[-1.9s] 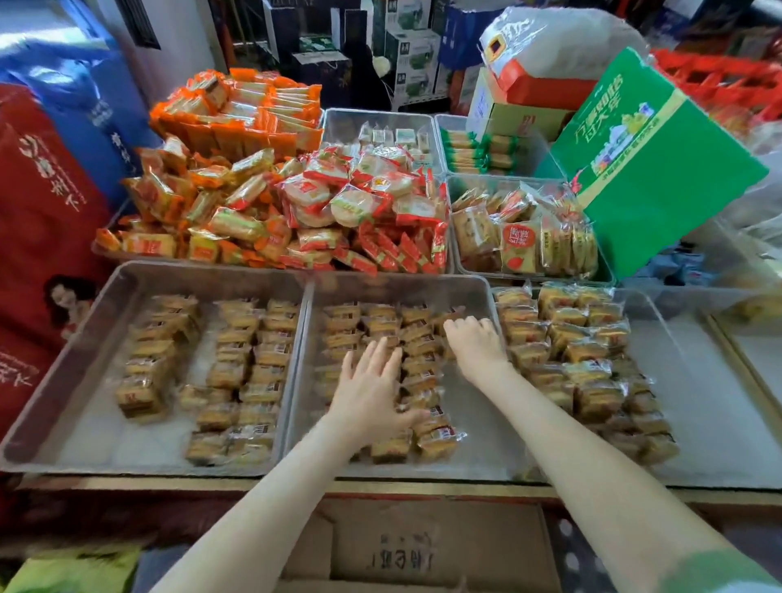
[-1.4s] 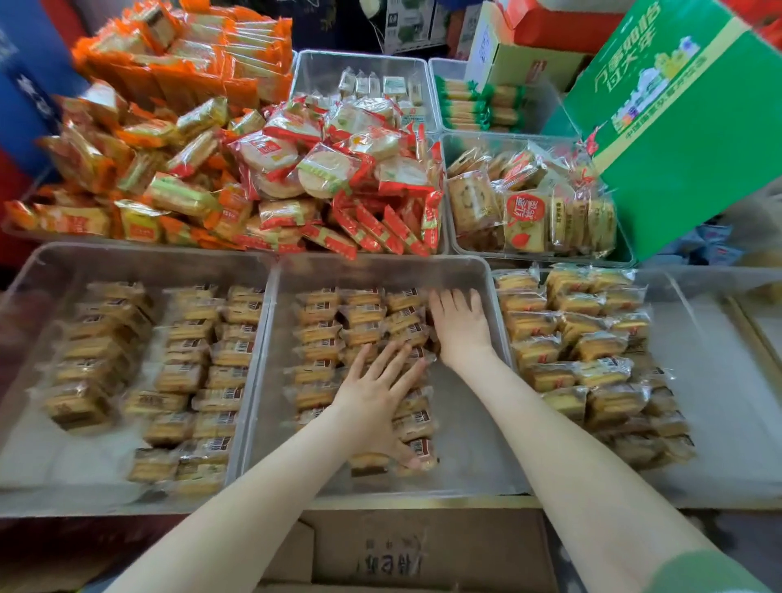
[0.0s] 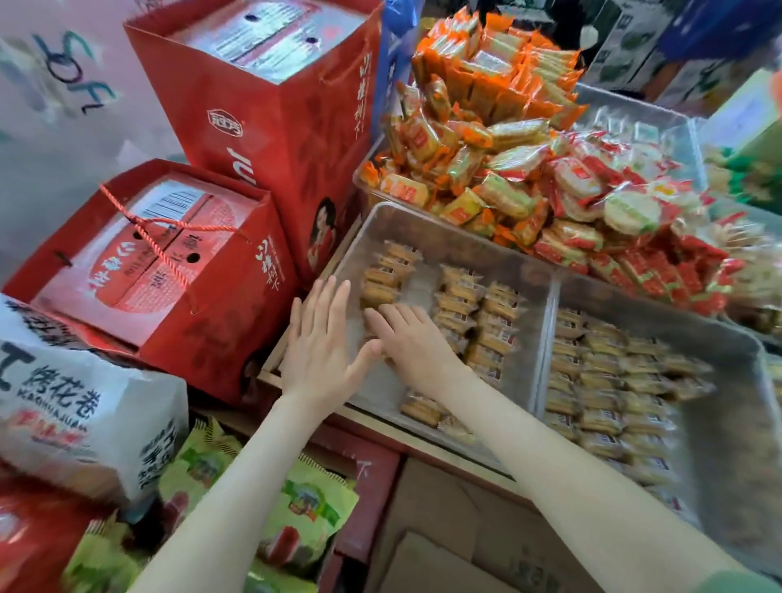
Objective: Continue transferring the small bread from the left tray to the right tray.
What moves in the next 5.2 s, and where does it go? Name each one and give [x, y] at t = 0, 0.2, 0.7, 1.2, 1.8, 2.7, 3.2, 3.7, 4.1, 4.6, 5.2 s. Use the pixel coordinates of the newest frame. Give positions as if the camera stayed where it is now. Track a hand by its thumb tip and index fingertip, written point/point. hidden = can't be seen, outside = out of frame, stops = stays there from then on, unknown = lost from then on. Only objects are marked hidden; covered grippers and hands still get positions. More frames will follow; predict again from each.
small wrapped bread packet: [376, 323] [450, 354] outside outside outside outside outside outside [712, 430] [696, 400] [710, 421]
small wrapped bread packet: [379, 311] [440, 327] [768, 486] outside outside outside outside [681, 472] [611, 426] [614, 426] [669, 486]
left hand: [382, 333]/[344, 286] [432, 362]/[404, 290] outside/[773, 505] outside outside outside outside [722, 493]/[701, 479] [629, 441]/[616, 436] [643, 448]/[626, 435] [698, 499]/[684, 488]
right hand: [390, 340]/[372, 313] [463, 358]/[440, 311] outside outside outside outside outside outside [702, 442]/[741, 421] [683, 414]/[699, 357] [711, 471]/[694, 437]

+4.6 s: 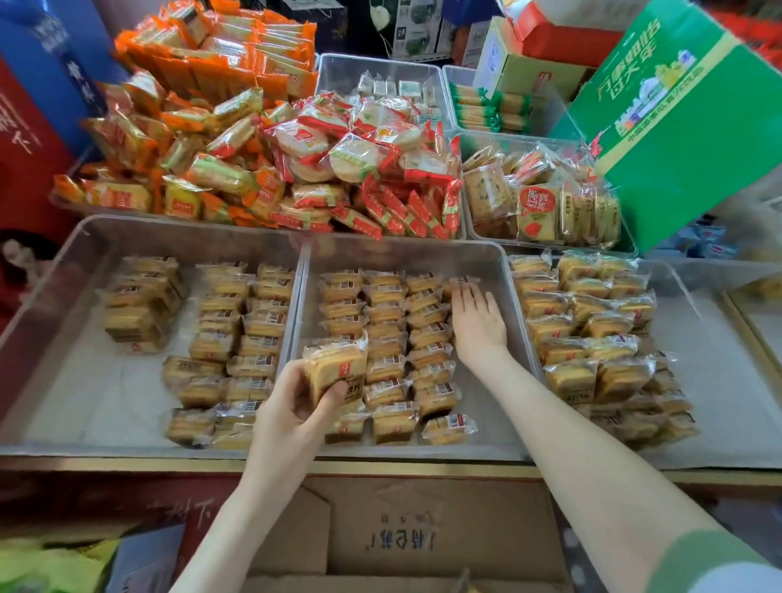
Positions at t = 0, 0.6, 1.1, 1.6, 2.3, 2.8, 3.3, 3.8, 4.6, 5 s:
small wrapped bread packet: [336, 372] [362, 416] [267, 485] [223, 552] [329, 555] [484, 365] [454, 326] hidden hidden hidden
small wrapped bread packet: [132, 325] [132, 325] [132, 325] [132, 325] [132, 325] [132, 325] [132, 325] [126, 321] [133, 417] outside
small wrapped bread packet: [139, 301] [139, 301] [139, 301] [139, 301] [139, 301] [139, 301] [139, 301] [126, 301] [99, 382] [294, 557]
left hand: [346, 383]/[339, 377] [369, 416]/[365, 409] [197, 461]/[214, 455] [138, 520]/[111, 543] [199, 591]/outside [317, 426]/[294, 372] [115, 372]/[80, 348] [65, 372]/[38, 322] [143, 468]/[133, 348] outside/[346, 531]
right hand: [466, 332]/[461, 276] [371, 385]/[356, 357] [335, 493]/[319, 493] [302, 532]/[292, 574] [366, 558]/[381, 476] [506, 360]/[488, 343] [451, 327]/[446, 268] [142, 332]/[127, 276] [101, 482]/[25, 356] [352, 552]/[342, 555]

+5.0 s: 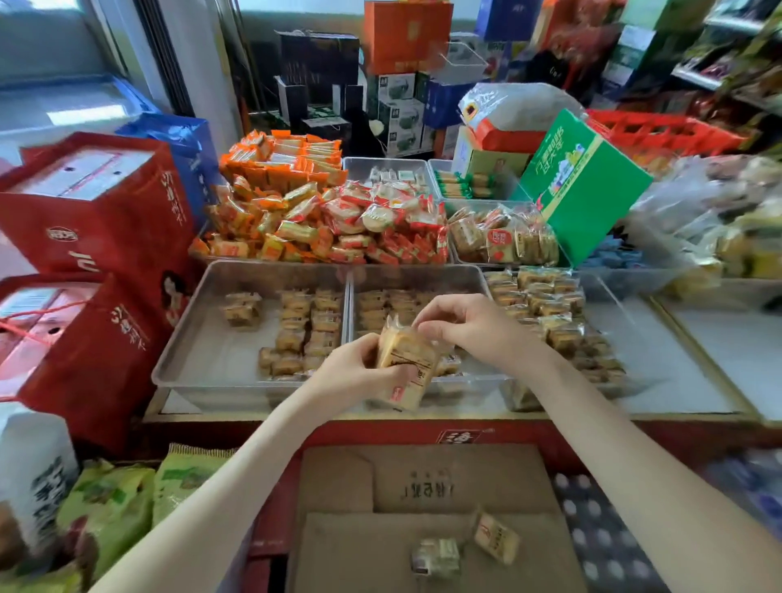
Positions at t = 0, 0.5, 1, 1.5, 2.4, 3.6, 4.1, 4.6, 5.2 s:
small wrapped bread packet: [408, 366] [364, 347] [348, 336] [414, 346] [491, 343] [456, 326] hidden hidden hidden
small wrapped bread packet: [390, 348] [344, 337] [326, 334] [381, 348] [411, 343] [387, 366] [395, 308] [387, 317] [433, 319]
left hand: [419, 374]/[407, 355] [374, 338]/[382, 350] [352, 327]/[362, 325] [412, 363]/[389, 345] [395, 340]/[408, 336] [385, 365]/[382, 356] [368, 313]/[367, 313] [345, 328]/[344, 332] [381, 342]/[389, 339]
right hand: [415, 327]/[411, 332] [413, 323]/[416, 326] [386, 359]/[391, 341] [408, 342]/[400, 336] [494, 363]/[496, 317] [437, 327]/[438, 297] [424, 315]/[416, 308] [437, 303]/[430, 302] [459, 318]/[447, 293]

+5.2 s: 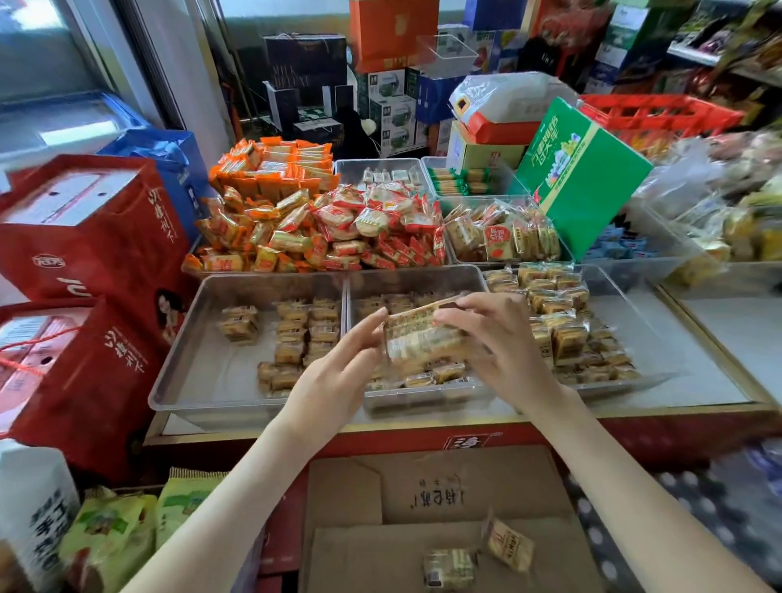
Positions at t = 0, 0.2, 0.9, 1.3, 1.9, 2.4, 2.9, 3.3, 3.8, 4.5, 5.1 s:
small wrapped bread packet: [424, 336] [464, 308] [466, 353] stops
small wrapped bread packet: [238, 329] [238, 329] [238, 329] [238, 329] [236, 328] [294, 362] [400, 394] [385, 337] [381, 316] [404, 313] [443, 307]
small wrapped bread packet: [241, 314] [241, 314] [241, 314] [241, 314] [231, 312] [277, 342] [387, 376] [369, 332] [359, 312] [370, 320] [342, 321]
left hand: [374, 358]/[383, 354] [393, 358]/[376, 335] [376, 363]/[365, 338] [210, 373]/[188, 352] [208, 349]/[182, 320] [285, 350]/[310, 353] [399, 391]/[401, 383] [383, 333]/[399, 339] [384, 321]/[389, 320] [406, 327]/[375, 315] [335, 314]/[353, 314]
right hand: [454, 329]/[440, 305] [472, 324]/[478, 305] [468, 355]/[447, 313] [258, 330]/[253, 286] [244, 336]/[231, 303] [297, 336]/[293, 324] [414, 337]/[413, 355] [432, 331]/[433, 340] [418, 330]/[418, 322] [394, 320]/[410, 289] [446, 284]/[398, 280]

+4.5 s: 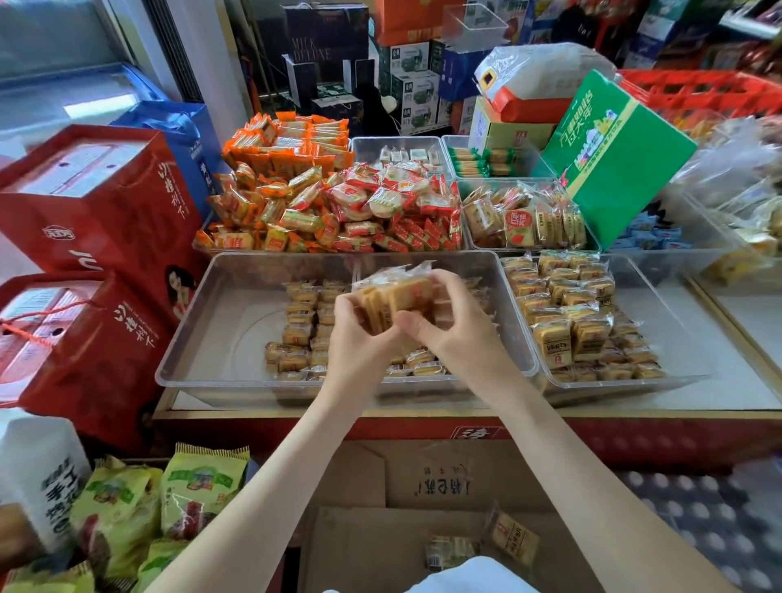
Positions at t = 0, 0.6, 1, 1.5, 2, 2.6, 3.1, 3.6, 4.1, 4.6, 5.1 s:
small wrapped bread packet: [412, 300] [454, 295] [407, 272] [379, 276] [381, 269] stops
small wrapped bread packet: [375, 306] [347, 306] [319, 300] [313, 318] [356, 294] [363, 299] [359, 307] [378, 272] [376, 282] stops
left hand: [413, 315]/[381, 300] [340, 298]/[359, 299] [321, 303]/[317, 293] [316, 316]/[312, 307] [340, 309]/[332, 291] [318, 307]/[320, 307] [294, 307]/[308, 296] [311, 326]/[304, 299] [233, 340]/[212, 327] [224, 339]/[215, 325] [226, 340]/[221, 331]
right hand: [400, 307]/[420, 274] [459, 270]/[408, 264] [393, 287]/[408, 260] [377, 274]/[391, 265] [377, 278]/[371, 277] [414, 273]/[413, 284] [400, 300]/[404, 303] [386, 281]/[389, 262] [384, 291]/[384, 266] [279, 359]/[255, 342] [295, 360]/[255, 340]

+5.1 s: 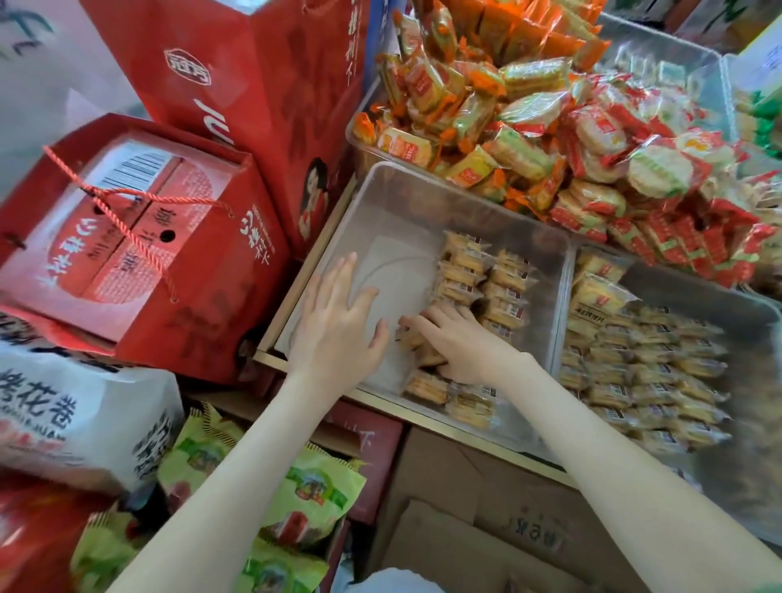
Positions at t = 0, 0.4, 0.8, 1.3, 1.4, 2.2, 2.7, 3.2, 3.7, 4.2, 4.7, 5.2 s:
bunch of wrapped bread packets: [419, 342] [501, 338] [757, 485] outside outside outside outside outside outside outside outside outside
left hand: [380, 317]/[369, 293] [469, 372]/[452, 292] [715, 424]/[620, 380] outside outside outside outside outside outside outside outside outside
right hand: [444, 357]/[401, 312] [480, 372]/[513, 277] outside/[711, 380] outside outside outside outside outside outside outside outside outside

